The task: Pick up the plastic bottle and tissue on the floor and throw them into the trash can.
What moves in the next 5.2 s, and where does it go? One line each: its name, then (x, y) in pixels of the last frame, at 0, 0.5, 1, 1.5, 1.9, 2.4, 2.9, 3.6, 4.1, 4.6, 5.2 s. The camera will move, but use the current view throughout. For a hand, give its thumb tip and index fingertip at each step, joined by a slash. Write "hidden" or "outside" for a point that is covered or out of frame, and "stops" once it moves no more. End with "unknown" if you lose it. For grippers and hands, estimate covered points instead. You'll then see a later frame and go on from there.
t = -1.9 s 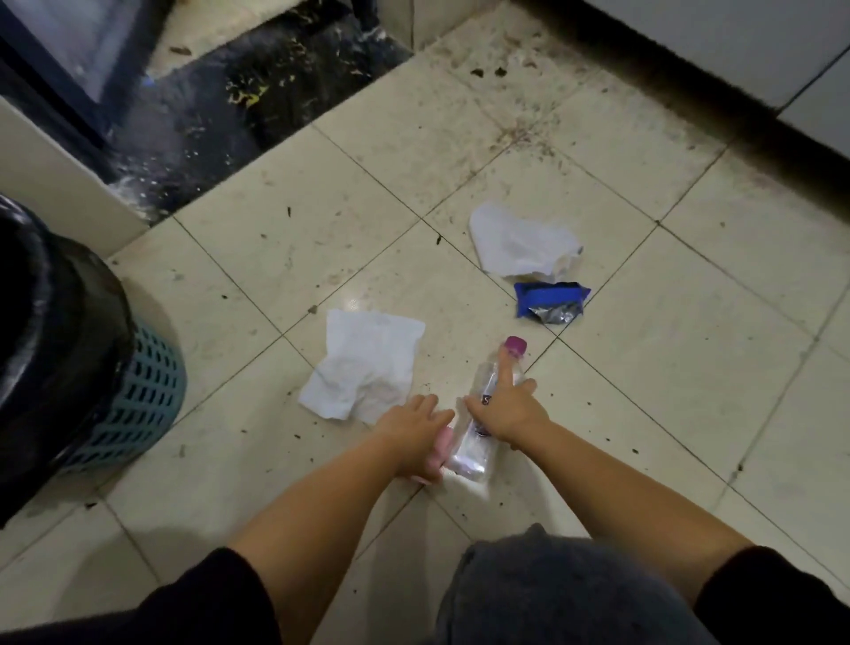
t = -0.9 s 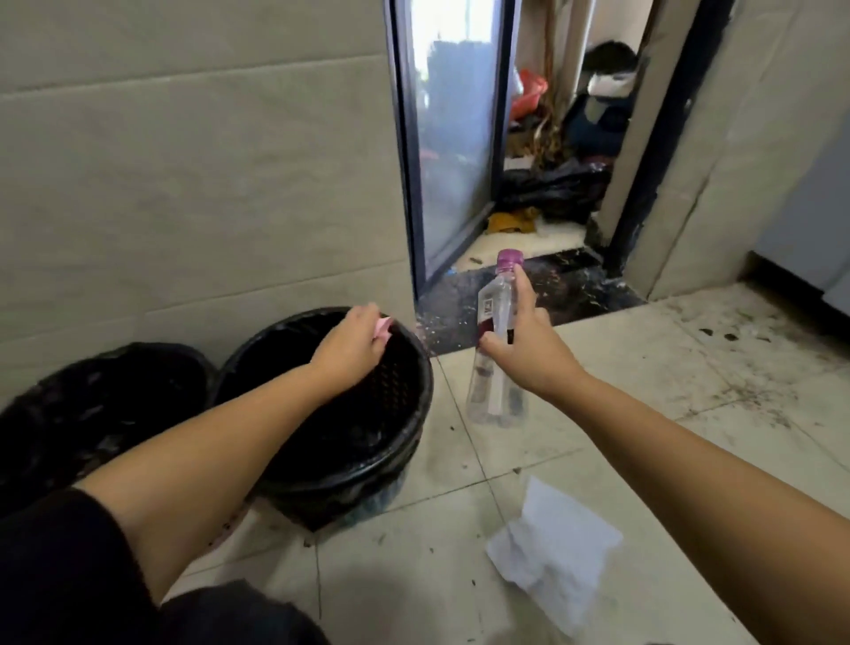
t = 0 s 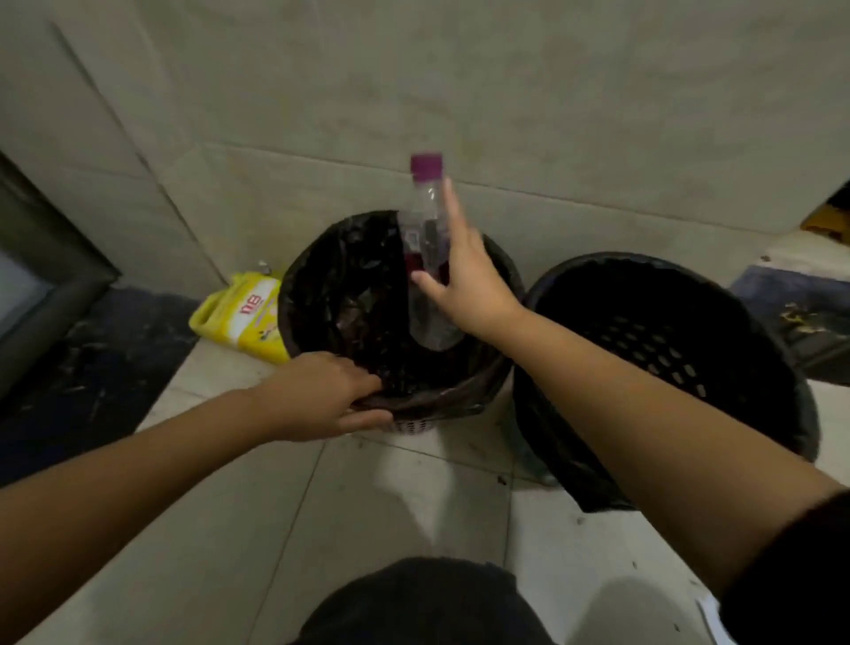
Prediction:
clear bottle with purple cap: (430, 255) (399, 367) hidden hidden hidden hidden hidden hidden hidden hidden hidden
white tissue: (715, 621) (715, 621) (715, 621) (715, 621) (746, 622) (831, 612) outside (623, 288) (556, 415) hidden hidden
blue snack wrapper: outside outside outside outside outside outside outside (670, 343) (627, 431) hidden hidden
left hand: (396, 416)/(365, 399) (396, 408)/(358, 400) (532, 364)/(501, 349) outside outside outside (849, 364)/outside (595, 303)/(605, 298) (579, 391)/(583, 397) outside outside
right hand: (413, 269)/(453, 177) (406, 383)/(395, 350) (572, 255)/(553, 243) outside outside outside outside (686, 348)/(676, 339) (628, 416)/(641, 377) outside outside

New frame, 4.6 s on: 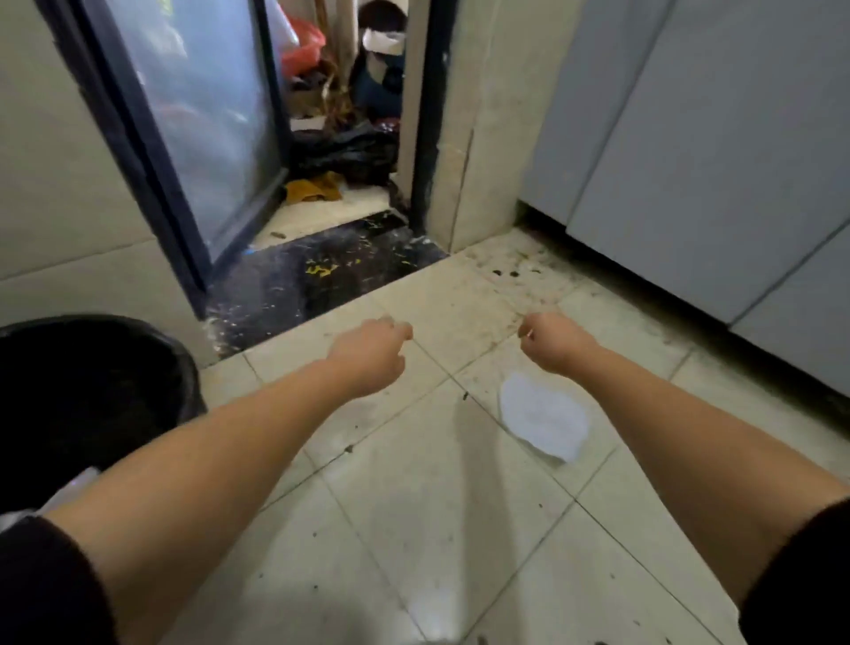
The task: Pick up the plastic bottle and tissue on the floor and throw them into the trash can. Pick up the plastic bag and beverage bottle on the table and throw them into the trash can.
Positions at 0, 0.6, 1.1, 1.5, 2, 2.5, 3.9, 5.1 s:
stained white tissue: (543, 416) (542, 418) (507, 380) (371, 303) (50, 370) (111, 491) stops
left hand: (402, 351)/(409, 329) (540, 458)/(546, 440) (507, 373)/(512, 381) (365, 305)/(364, 308) outside (36, 501)/(70, 461) unknown
right hand: (531, 338)/(526, 339) (615, 446)/(601, 435) (603, 448)/(591, 438) (488, 348)/(476, 329) (133, 370)/(154, 323) (159, 377)/(173, 329) unknown

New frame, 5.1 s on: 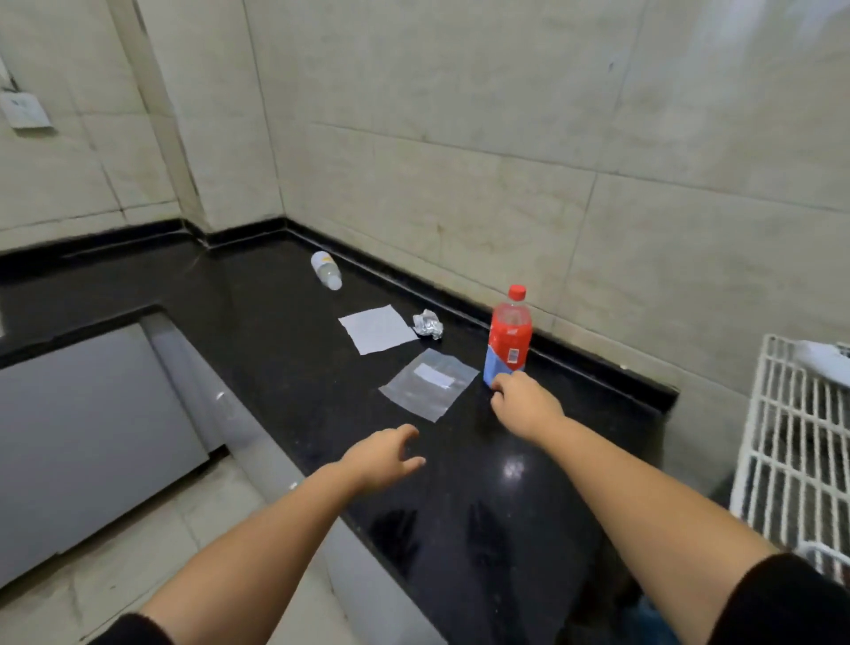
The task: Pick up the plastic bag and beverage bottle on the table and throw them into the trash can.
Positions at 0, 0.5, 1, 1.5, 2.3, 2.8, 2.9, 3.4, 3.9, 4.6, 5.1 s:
clear plastic bag: (429, 384) (434, 373) (416, 406) (224, 556) hidden hidden hidden hidden outside outside hidden
red and blue beverage bottle: (507, 339) (497, 329) (495, 332) (268, 436) hidden hidden hidden hidden hidden hidden hidden
left hand: (426, 458)/(416, 431) (437, 402)/(441, 361) (411, 428)/(408, 409) (188, 589)/(200, 585) unknown
right hand: (497, 391)/(493, 388) (504, 301)/(516, 289) (497, 304)/(512, 301) (298, 400)/(308, 388) unknown

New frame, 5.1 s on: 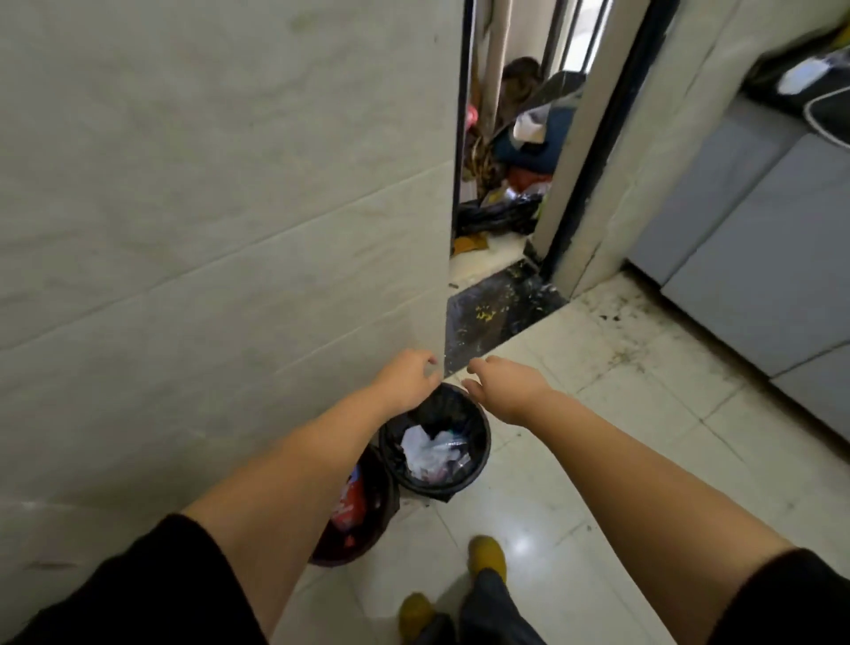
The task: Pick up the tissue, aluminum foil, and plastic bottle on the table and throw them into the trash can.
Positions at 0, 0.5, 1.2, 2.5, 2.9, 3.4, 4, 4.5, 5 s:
left hand: (439, 372)/(432, 366) (798, 450)/(768, 431) outside outside outside outside outside outside outside
right hand: (464, 378)/(473, 370) outside unknown

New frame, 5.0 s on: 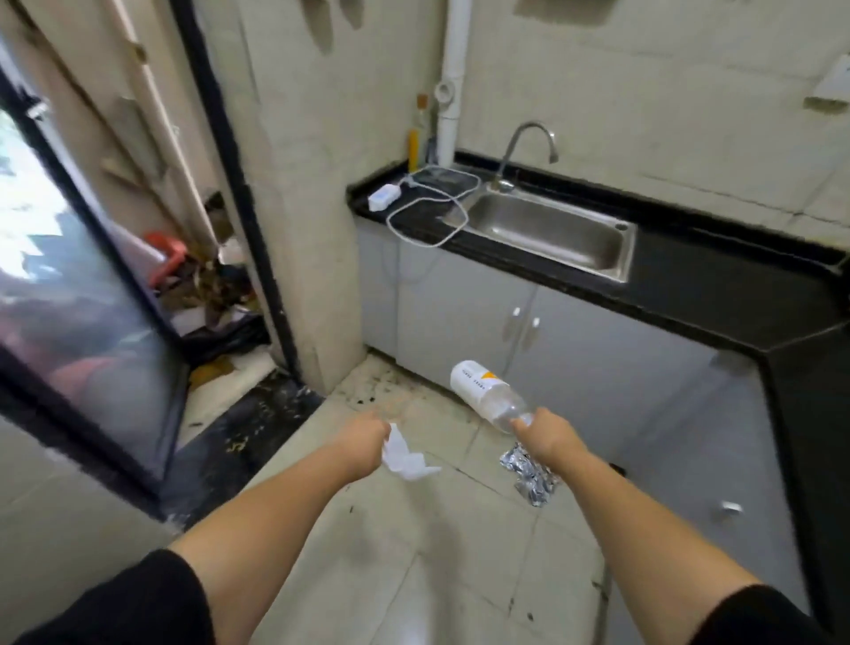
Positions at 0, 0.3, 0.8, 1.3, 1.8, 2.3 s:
flat white tissue: (404, 456) (181, 560) outside outside outside outside
crumpled aluminum foil: (529, 475) (330, 514) outside outside outside outside
clear bottle with white label: (490, 396) (278, 452) outside outside outside outside
left hand: (374, 440)/(384, 433) (152, 560)/(169, 545) outside outside outside outside
right hand: (510, 415)/(529, 426) (305, 466)/(331, 467) outside outside outside (121, 622)/(142, 621)

